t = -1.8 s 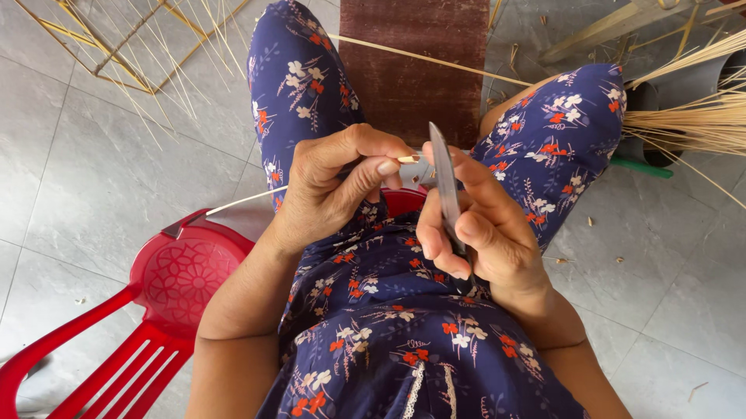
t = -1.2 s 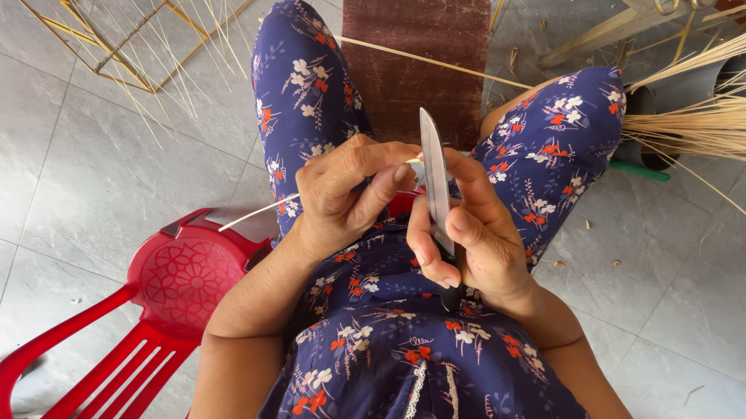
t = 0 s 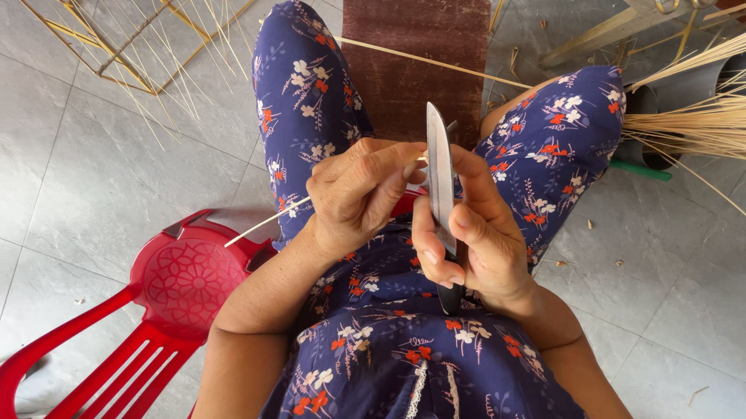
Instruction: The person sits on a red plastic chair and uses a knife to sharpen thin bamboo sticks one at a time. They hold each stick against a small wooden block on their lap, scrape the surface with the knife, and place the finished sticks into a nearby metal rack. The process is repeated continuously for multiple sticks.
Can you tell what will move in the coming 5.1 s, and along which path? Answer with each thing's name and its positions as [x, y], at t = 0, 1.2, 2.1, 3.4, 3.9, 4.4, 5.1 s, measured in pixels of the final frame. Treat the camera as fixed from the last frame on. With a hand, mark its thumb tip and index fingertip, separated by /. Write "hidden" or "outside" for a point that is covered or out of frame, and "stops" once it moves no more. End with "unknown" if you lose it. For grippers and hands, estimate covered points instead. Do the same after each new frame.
black-handled knife: [443, 209] [442, 184] [416, 206] [402, 182] [426, 196] [522, 117] outside
thin bamboo stick: [310, 199] [396, 157] [398, 130] hidden [442, 29] outside outside
left hand: [409, 157]/[416, 148] [401, 165]/[416, 148] [446, 79]/[442, 81] unknown
right hand: [468, 209]/[438, 144] [464, 170]/[437, 128] [409, 154]/[377, 132] [401, 149]/[379, 141] [411, 169]/[403, 167] [494, 107]/[486, 98] [463, 10]/[467, 13]

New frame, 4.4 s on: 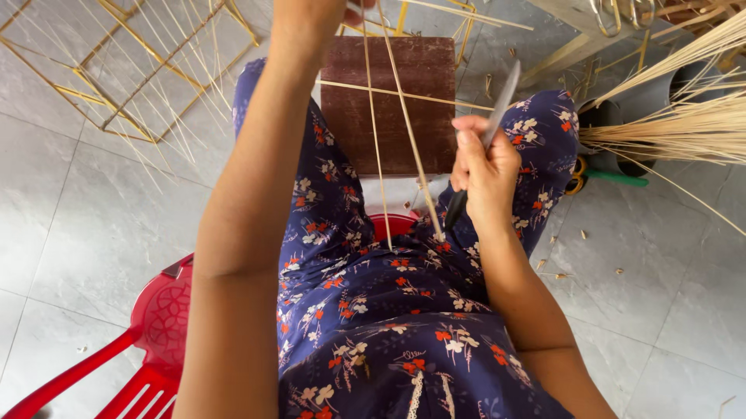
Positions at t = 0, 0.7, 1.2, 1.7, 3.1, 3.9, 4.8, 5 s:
black-handled knife: [485, 142] [439, 44] hidden hidden outside [401, 6] stops
thin bamboo stick: [379, 39] outside outside outside outside outside stops
right hand: [459, 136]/[452, 128] [424, 58]/[428, 59] unknown

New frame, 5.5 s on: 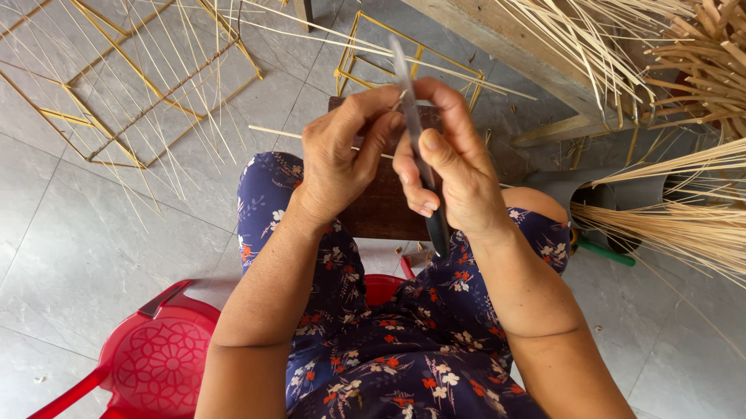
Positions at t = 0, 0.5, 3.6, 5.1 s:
black-handled knife: [420, 149] [424, 150] [594, 63] [457, 163]
left hand: [396, 115]/[393, 95] [393, 110]/[393, 100] [387, 12]/[388, 5] outside/[356, 2]
right hand: [429, 132]/[408, 86] [434, 123]/[408, 83] outside/[571, 1] [455, 192]/[464, 173]

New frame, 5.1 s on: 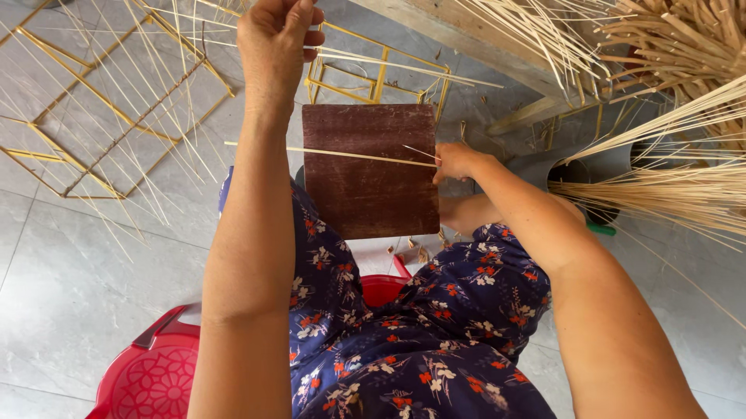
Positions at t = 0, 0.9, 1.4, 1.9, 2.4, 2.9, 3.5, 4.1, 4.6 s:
black-handled knife: [434, 156] hidden hidden [459, 164] [502, 117] [471, 183] [455, 189] stops
thin bamboo stick: [364, 157] [313, 70] [223, 41] [371, 123] [263, 149] [343, 125] [316, 97] [318, 102] [317, 107]
left hand: outside/[313, 8] outside [313, 29]/[330, 9] [411, 128]/[431, 106] [369, 154]/[381, 139] [422, 140]/[432, 132] [409, 149]/[403, 140] [414, 154]/[406, 143] [415, 153]/[406, 146]
right hand: [435, 184]/[441, 165] [452, 115]/[450, 114] [464, 44]/[449, 56] [484, 173]/[452, 103] [534, 117]/[473, 78] [499, 188]/[451, 129] [479, 186]/[434, 144] [479, 188]/[436, 151] [483, 188]/[441, 160]

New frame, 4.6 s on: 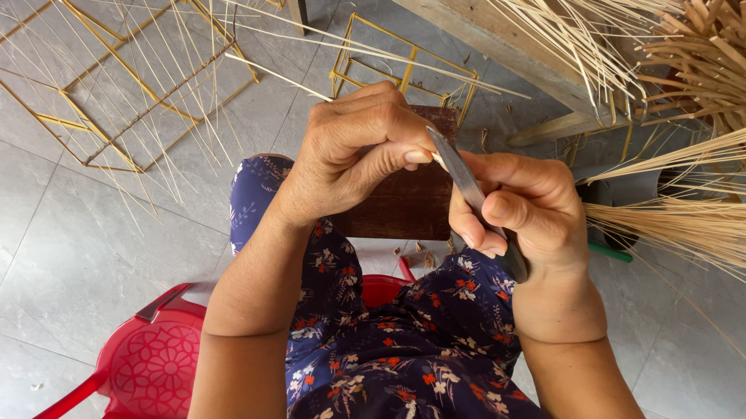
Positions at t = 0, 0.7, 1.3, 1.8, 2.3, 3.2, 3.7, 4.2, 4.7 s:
black-handled knife: [474, 200] [473, 200] [474, 201] [474, 196] [478, 194] [473, 191] [473, 177] [484, 175] [480, 171]
thin bamboo stick: [330, 100] [327, 101] [330, 101] [329, 110] [329, 112] [325, 116] [331, 129] [329, 140] [335, 146]
left hand: [432, 158]/[424, 149] [430, 158]/[423, 152] [431, 162]/[421, 151] [440, 167]/[435, 152] [440, 152]/[437, 147] [442, 156]/[435, 147] [446, 149]/[445, 145] [447, 150]/[439, 146] [455, 160]/[445, 153]
right hand: [500, 202]/[459, 168] [498, 201]/[458, 171] [497, 203]/[458, 169] [498, 202]/[470, 173] [505, 199]/[464, 166] [494, 194]/[469, 170] [495, 172]/[484, 164] [505, 169]/[482, 148] [500, 158]/[488, 157]

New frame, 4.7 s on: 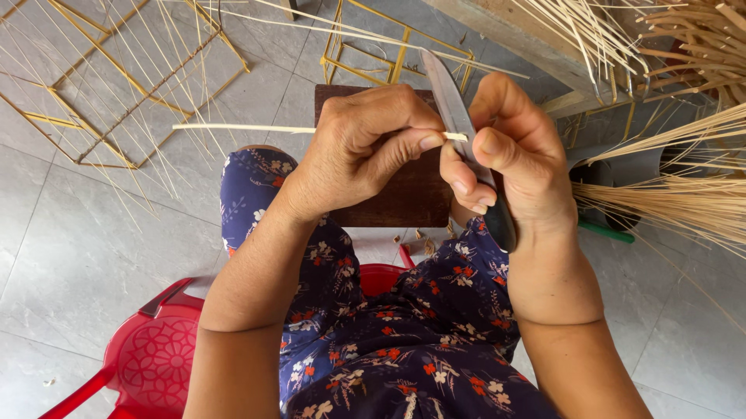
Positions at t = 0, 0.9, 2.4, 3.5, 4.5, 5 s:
black-handled knife: [470, 151] [496, 149] [485, 169] hidden [646, 246] [509, 165]
thin bamboo stick: [317, 130] [328, 117] [320, 106] [353, 173] [401, 166] [430, 143]
left hand: [443, 140]/[433, 133] [440, 140]/[436, 132] [427, 149]/[422, 138] [417, 306]/[431, 324] [400, 176]/[382, 156] [387, 134]/[375, 125]
right hand: [489, 136]/[479, 136] [534, 130]/[490, 134] [516, 162]/[468, 152] [583, 368]/[552, 371] [714, 216]/[669, 148] [541, 161]/[486, 126]

